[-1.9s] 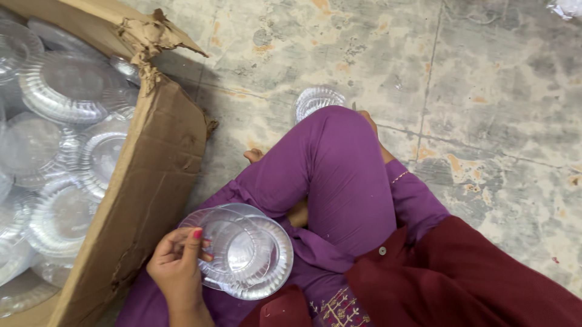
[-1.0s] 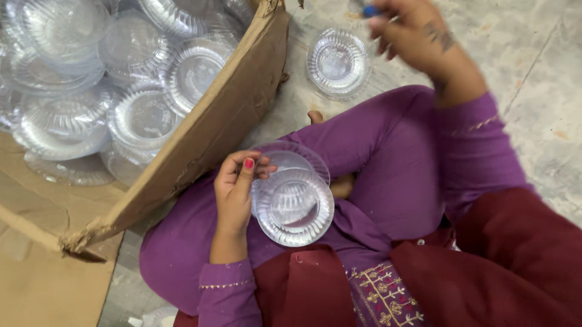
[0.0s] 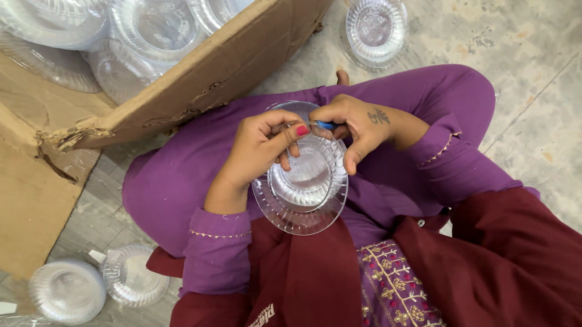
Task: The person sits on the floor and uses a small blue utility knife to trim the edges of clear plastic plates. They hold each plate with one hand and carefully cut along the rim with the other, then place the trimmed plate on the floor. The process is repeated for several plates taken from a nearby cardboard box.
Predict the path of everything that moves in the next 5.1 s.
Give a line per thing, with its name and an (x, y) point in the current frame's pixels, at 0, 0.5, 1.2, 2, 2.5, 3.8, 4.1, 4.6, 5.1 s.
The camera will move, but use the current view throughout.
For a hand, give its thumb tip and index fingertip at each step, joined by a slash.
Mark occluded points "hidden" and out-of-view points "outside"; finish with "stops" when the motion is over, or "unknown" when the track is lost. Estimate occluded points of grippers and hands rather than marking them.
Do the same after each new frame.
blue utility knife: (324, 124) (325, 126) (334, 125) (330, 121) (332, 124) (338, 116) (335, 115) (333, 117) (330, 113)
clear plastic plate: (301, 182) (299, 183) (303, 182) (300, 175) (299, 174) (297, 156) (297, 156) (293, 155) (287, 153)
left hand: (302, 128)/(307, 127) (299, 129)/(303, 126) (303, 128)/(307, 125) (304, 125)/(306, 122) (299, 123)/(302, 120) (280, 108)/(282, 110) (285, 108)/(287, 110) (280, 107)/(281, 109) (268, 104)/(270, 104)
right hand: (356, 175)/(336, 135) (343, 164)/(336, 137) (354, 169)/(341, 133) (358, 178)/(337, 132) (353, 170)/(344, 134) (352, 175)/(345, 123) (346, 176)/(343, 126) (344, 172)/(341, 128) (335, 158)/(341, 122)

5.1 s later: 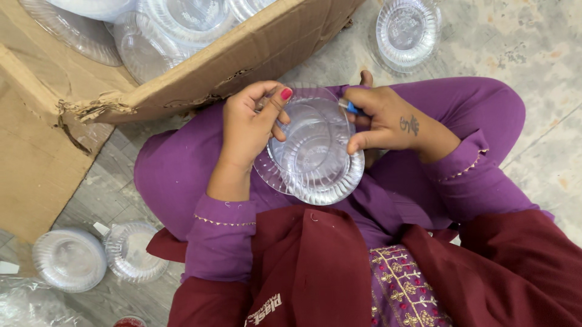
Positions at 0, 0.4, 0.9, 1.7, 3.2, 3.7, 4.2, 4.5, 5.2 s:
blue utility knife: (350, 107) (354, 97) (344, 102) (347, 103) (347, 94) (348, 99) (347, 97) (345, 96) (343, 94)
clear plastic plate: (301, 143) (305, 138) (302, 137) (302, 134) (298, 123) (297, 120) (300, 121) (298, 118) (296, 113)
left hand: (288, 91)/(289, 91) (289, 86)/(290, 87) (287, 89)/(287, 88) (288, 86)/(287, 87) (276, 80)/(276, 82) (273, 78)/(275, 80) (276, 80)/(277, 81) (274, 78)/(274, 81) (269, 76)/(271, 78)
right hand: (350, 154)/(359, 118) (363, 170)/(358, 110) (352, 170)/(353, 111) (352, 164)/(355, 115) (348, 142)/(354, 104) (345, 133)/(354, 105) (346, 133)/(352, 107) (339, 128)/(347, 99) (334, 154)/(353, 104)

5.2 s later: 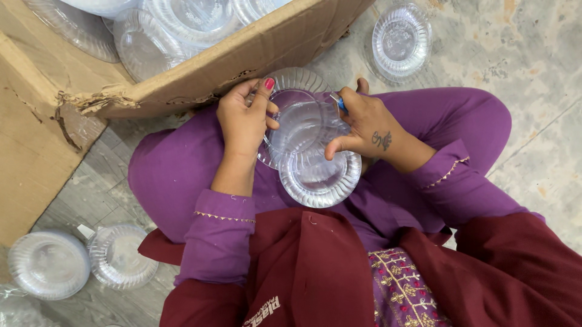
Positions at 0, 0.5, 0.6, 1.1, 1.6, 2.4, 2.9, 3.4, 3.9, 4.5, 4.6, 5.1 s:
blue utility knife: (341, 104) (339, 107) (339, 106) (336, 113) (331, 123) (488, 71) (459, 18) (347, 81) (374, 63) (390, 45) (393, 45) (405, 44)
clear plastic plate: (295, 120) (294, 118) (295, 117) (298, 110) (295, 102) (422, 31) stops
clear plastic plate: hidden hidden hidden hidden (318, 167) (314, 167) (319, 131) (314, 127) (320, 91) (336, 89) (336, 86) (335, 61)
left hand: (270, 82)/(271, 84) (267, 80)/(270, 82) (267, 80)/(268, 82) (265, 76)/(267, 80) (264, 76)/(270, 85) (317, 170)/(320, 123) (293, 96)/(300, 87) (284, 90)/(286, 80) (272, 85)/(271, 69) (280, 95)/(286, 90) (280, 95)/(286, 88) (310, 123)/(314, 110)
right hand: (331, 161)/(350, 114) (325, 150)/(346, 113) (326, 150)/(346, 112) (323, 135)/(346, 113) (312, 157)/(341, 127) (446, 27)/(454, 48) (437, 17)/(451, 11) (334, 100)/(325, 87) (351, 67)/(348, 56) (364, 54)/(364, 45) (368, 52)/(367, 43) (380, 38)/(383, 28)

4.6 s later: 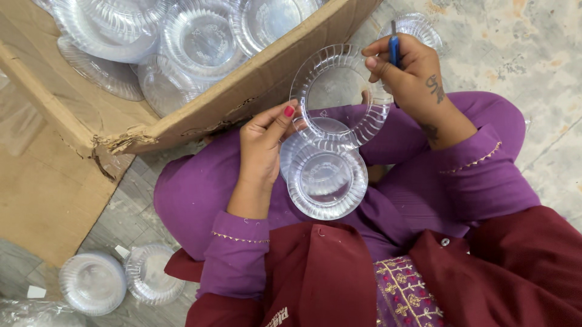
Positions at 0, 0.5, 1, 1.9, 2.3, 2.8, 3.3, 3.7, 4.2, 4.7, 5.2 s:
blue utility knife: (394, 53) (406, 50) (377, 73) (380, 74) (372, 82) (350, 96) (360, 84) (371, 79) (378, 77) (380, 76) (392, 59)
clear plastic plate: (341, 97) (338, 74) (315, 72) (314, 61) (314, 61) (295, 89) (305, 79) (318, 76) (330, 84) (333, 100) (338, 83)
left hand: (288, 110)/(294, 103) (319, 134)/(322, 121) (271, 106)/(283, 98) (312, 128)/(312, 113) (308, 126)/(311, 113) (327, 140)/(323, 128) (317, 136)/(310, 122) (310, 135)/(302, 118) (283, 117)/(281, 108) (283, 112)/(279, 102) (299, 122)/(296, 117)
right hand: (370, 62)/(368, 53) (380, 48)/(382, 38) (350, 91)/(349, 76) (355, 72)/(358, 67) (340, 92)/(350, 85) (324, 119)/(332, 110) (335, 108)/(338, 94) (347, 102)/(352, 93) (359, 104)/(365, 90) (358, 91)/(365, 96) (364, 73)/(370, 74)

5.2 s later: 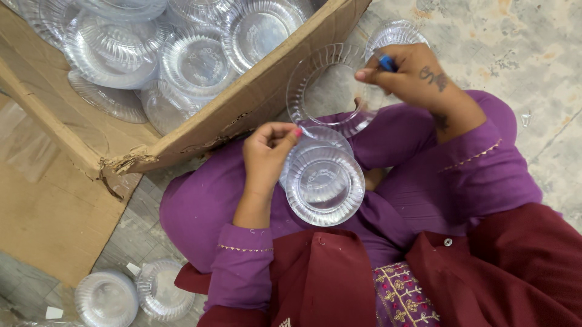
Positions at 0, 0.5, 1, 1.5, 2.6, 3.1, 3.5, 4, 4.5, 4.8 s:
blue utility knife: (387, 64) (477, 21) (430, 29) (408, 42) (370, 80) (352, 122) (352, 131) (370, 127) (362, 79) (362, 81)
clear plastic plate: (335, 91) (398, 54) stops
clear plastic plate: (325, 185) (327, 187) (328, 166) (329, 154) (313, 103) (314, 116) (323, 116) (327, 125) (331, 118) (320, 116)
clear plastic plate: hidden hidden (328, 172) (331, 158) (327, 165) stops
left hand: (300, 131)/(297, 126) (322, 166)/(313, 146) (306, 135)/(306, 129) (294, 124)/(294, 118) (297, 126)/(297, 114) (291, 125)/(295, 115) (298, 135)/(300, 123) (309, 136)/(304, 125) (306, 127)/(296, 98) (297, 119)/(288, 93)
right hand: (361, 79)/(368, 80) (446, 28)/(466, 27) (407, 38)/(427, 31) (389, 51)/(401, 41) (350, 85)/(351, 73) (308, 123)/(304, 105) (310, 134)/(313, 118) (319, 125)/(330, 110) (346, 78)/(349, 62) (338, 91)/(341, 74)

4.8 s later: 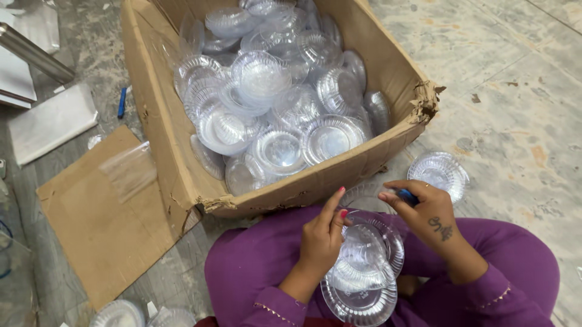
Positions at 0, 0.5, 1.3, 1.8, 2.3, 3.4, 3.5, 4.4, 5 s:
blue utility knife: (406, 195) (372, 222) hidden hidden hidden hidden hidden hidden hidden
clear plastic plate: (366, 214) (334, 236) (352, 244) (353, 244) (350, 244) (350, 247) (348, 246) (351, 250) (351, 249)
left hand: (344, 213)/(342, 190) (328, 201)/(331, 202) (331, 199)/(330, 200) (330, 198)/(329, 198) (332, 199)/(330, 198) (327, 205)/(327, 204) stops
right hand: (384, 198)/(388, 185) (376, 220)/(353, 198) (375, 214)/(359, 202) (371, 216)/(358, 202) (374, 215)/(360, 204) (362, 216)/(344, 203) stops

